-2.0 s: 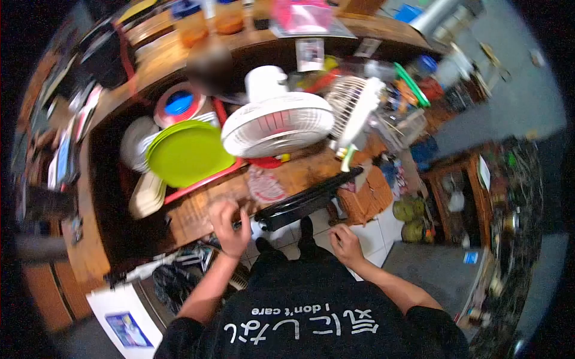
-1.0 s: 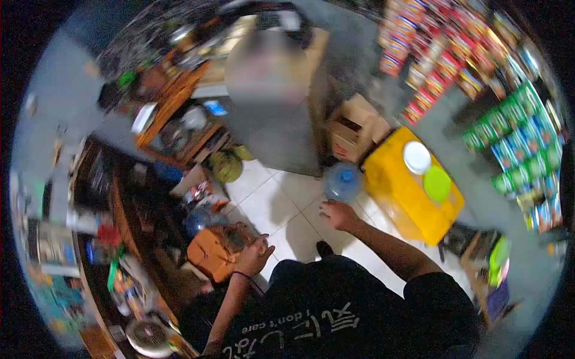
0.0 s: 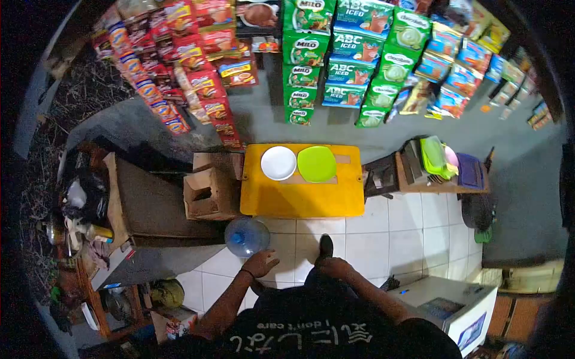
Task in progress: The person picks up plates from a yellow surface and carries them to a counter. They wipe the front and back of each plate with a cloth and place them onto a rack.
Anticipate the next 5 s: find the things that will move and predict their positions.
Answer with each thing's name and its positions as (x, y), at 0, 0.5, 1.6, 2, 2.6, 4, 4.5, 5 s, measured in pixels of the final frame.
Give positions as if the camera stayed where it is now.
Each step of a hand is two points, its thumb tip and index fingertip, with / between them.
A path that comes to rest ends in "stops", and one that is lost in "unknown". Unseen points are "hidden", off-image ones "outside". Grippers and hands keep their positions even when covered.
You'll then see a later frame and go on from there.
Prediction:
lime green square plate: (316, 164) (316, 164) (334, 218) (302, 234) outside outside outside outside
white round plate: (279, 163) (279, 163) (273, 242) (269, 293) outside outside stops
left hand: (279, 261)/(273, 251) (271, 183)/(265, 193) (263, 258)/(261, 253) (259, 306)/(262, 299) outside outside outside outside
right hand: (320, 269)/(320, 262) (334, 185)/(336, 186) (355, 232)/(351, 233) (333, 231)/(327, 228) outside outside outside outside

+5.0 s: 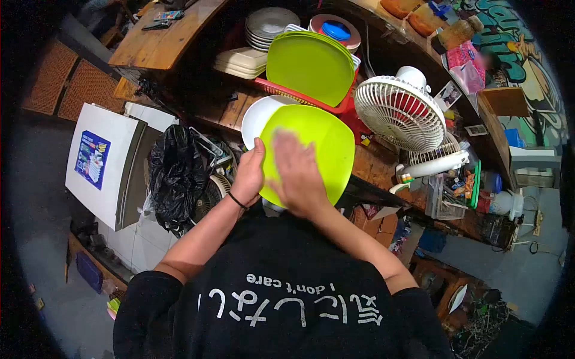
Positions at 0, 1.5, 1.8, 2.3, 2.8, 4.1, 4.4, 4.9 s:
lime green square plate: (306, 155) (321, 151) (321, 157) (330, 164) (326, 154) (322, 157) (318, 158) (310, 168)
red and white checked cloth: (286, 144) (335, 138) (325, 157) (322, 131) (288, 158) (310, 169) (369, 157) (330, 201)
left hand: (259, 138)/(281, 147) (279, 134)/(293, 142) (275, 138)/(293, 146) (283, 140)/(297, 160) (263, 128)/(291, 144) (277, 128)/(291, 144) (275, 127)/(287, 143) (256, 123)/(300, 127)
right hand: (268, 178)/(277, 139) (318, 163)/(335, 126) (317, 193)/(323, 154) (305, 157)/(321, 121) (284, 198)/(284, 160) (307, 209)/(306, 172) (363, 165)/(381, 141) (331, 215)/(330, 202)

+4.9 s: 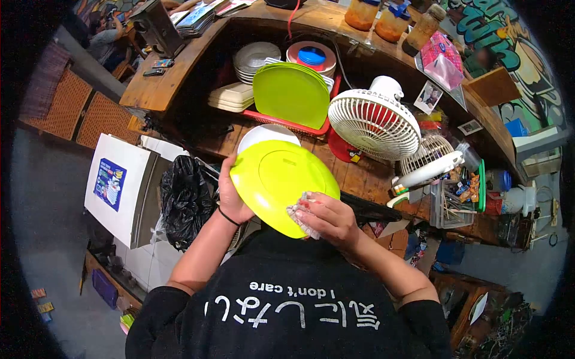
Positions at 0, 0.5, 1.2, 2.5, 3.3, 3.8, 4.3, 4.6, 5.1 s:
lime green square plate: (284, 185) (292, 184) (296, 170) (306, 183) (305, 169) (303, 173) (261, 108) (288, 103) (290, 99)
red and white checked cloth: (304, 214) (284, 138) (286, 194) (327, 138) (281, 191) (294, 177) (327, 159) (311, 166) (310, 165)
left hand: (233, 150)/(273, 149) (255, 161)/(285, 152) (254, 155)/(286, 149) (268, 195)/(291, 169) (276, 154)/(287, 155) (271, 154)/(284, 156) (224, 100)/(238, 98) (277, 79)/(283, 81) (271, 100)/(272, 97)
right hand: (306, 226)/(300, 213) (277, 170)/(280, 138) (294, 220)/(279, 198) (322, 157)/(330, 131) (292, 204)/(286, 180) (297, 201)/(292, 176) (330, 166)/(327, 153) (306, 176)/(307, 157) (306, 174)/(307, 158)

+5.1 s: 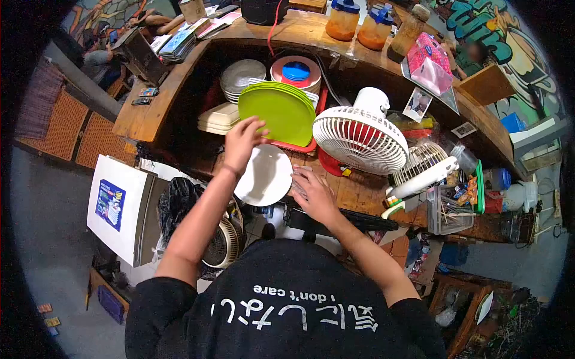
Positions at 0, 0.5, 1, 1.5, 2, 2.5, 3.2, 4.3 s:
white round plate: (264, 175) (255, 178) (260, 192) (283, 190) (289, 193) (289, 202) (282, 195) (295, 187)
red and white checked cloth: (299, 184) (297, 183) (287, 182) (268, 211) (299, 180) (280, 182) (291, 191) (266, 182)
left hand: (256, 122)/(257, 118) (234, 188)/(237, 184) (222, 178)/(239, 180) (240, 170)/(260, 179) (254, 170)/(268, 187) (253, 176)/(265, 190) (249, 168)/(264, 183) (255, 165)/(271, 181)
right hand: (295, 193)/(295, 177) (301, 186)/(301, 170) (302, 181)/(296, 163) (273, 243)/(265, 209) (288, 210)/(297, 175) (277, 208)/(279, 179) (292, 210)/(285, 186) (264, 215)/(259, 188)

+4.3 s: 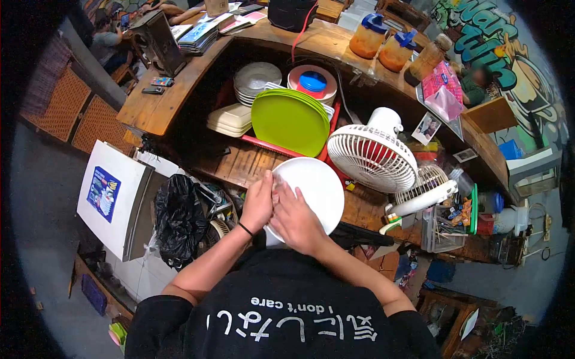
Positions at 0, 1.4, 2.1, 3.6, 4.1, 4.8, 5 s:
white round plate: (305, 197) (298, 203) (299, 215) (288, 217) (290, 220) (293, 202) (292, 200)
red and white checked cloth: (277, 190) (273, 222) (276, 192) (297, 197) (318, 190) (281, 201) (295, 192)
left hand: (267, 172)/(280, 189) (258, 176)/(271, 194) (269, 183)/(275, 202) (263, 190)/(297, 188) (262, 191)/(295, 193) (258, 180)/(290, 179) (256, 175)/(289, 174)
right hand: (271, 224)/(269, 196) (275, 242)/(275, 211) (270, 228)/(276, 200) (298, 188)/(302, 170) (320, 187)/(326, 174) (279, 245)/(276, 215) (281, 234)/(285, 201)

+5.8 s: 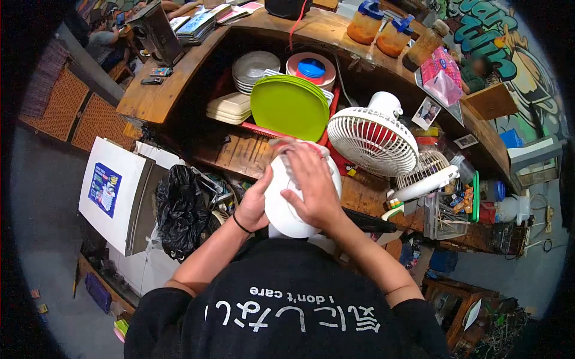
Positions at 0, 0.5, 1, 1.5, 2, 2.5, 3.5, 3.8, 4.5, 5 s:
white round plate: (301, 189) (288, 169) (299, 198) (295, 186) (294, 177) (298, 204) (291, 183) (295, 176) (282, 177) (287, 175)
red and white checked cloth: (293, 151) (330, 166) (315, 157) (317, 149) (335, 162) (321, 155) (318, 165) (295, 186) (308, 175) (314, 171)
left hand: (270, 167)/(294, 162) (251, 161)/(277, 151) (290, 194)/(297, 191) (261, 170)/(289, 168) (257, 172)/(282, 165) (275, 177)/(299, 178) (262, 164)/(289, 161) (263, 161)/(290, 160) (257, 155)/(280, 154) (262, 153)/(274, 154)
right hand: (281, 192)/(292, 153) (314, 180)/(330, 158) (307, 169)/(310, 155) (289, 193)/(297, 156) (316, 183)/(328, 159) (312, 177)/(312, 159) (291, 209)/(297, 172) (282, 231)/(282, 197) (287, 223)/(299, 180) (319, 191)/(313, 175)

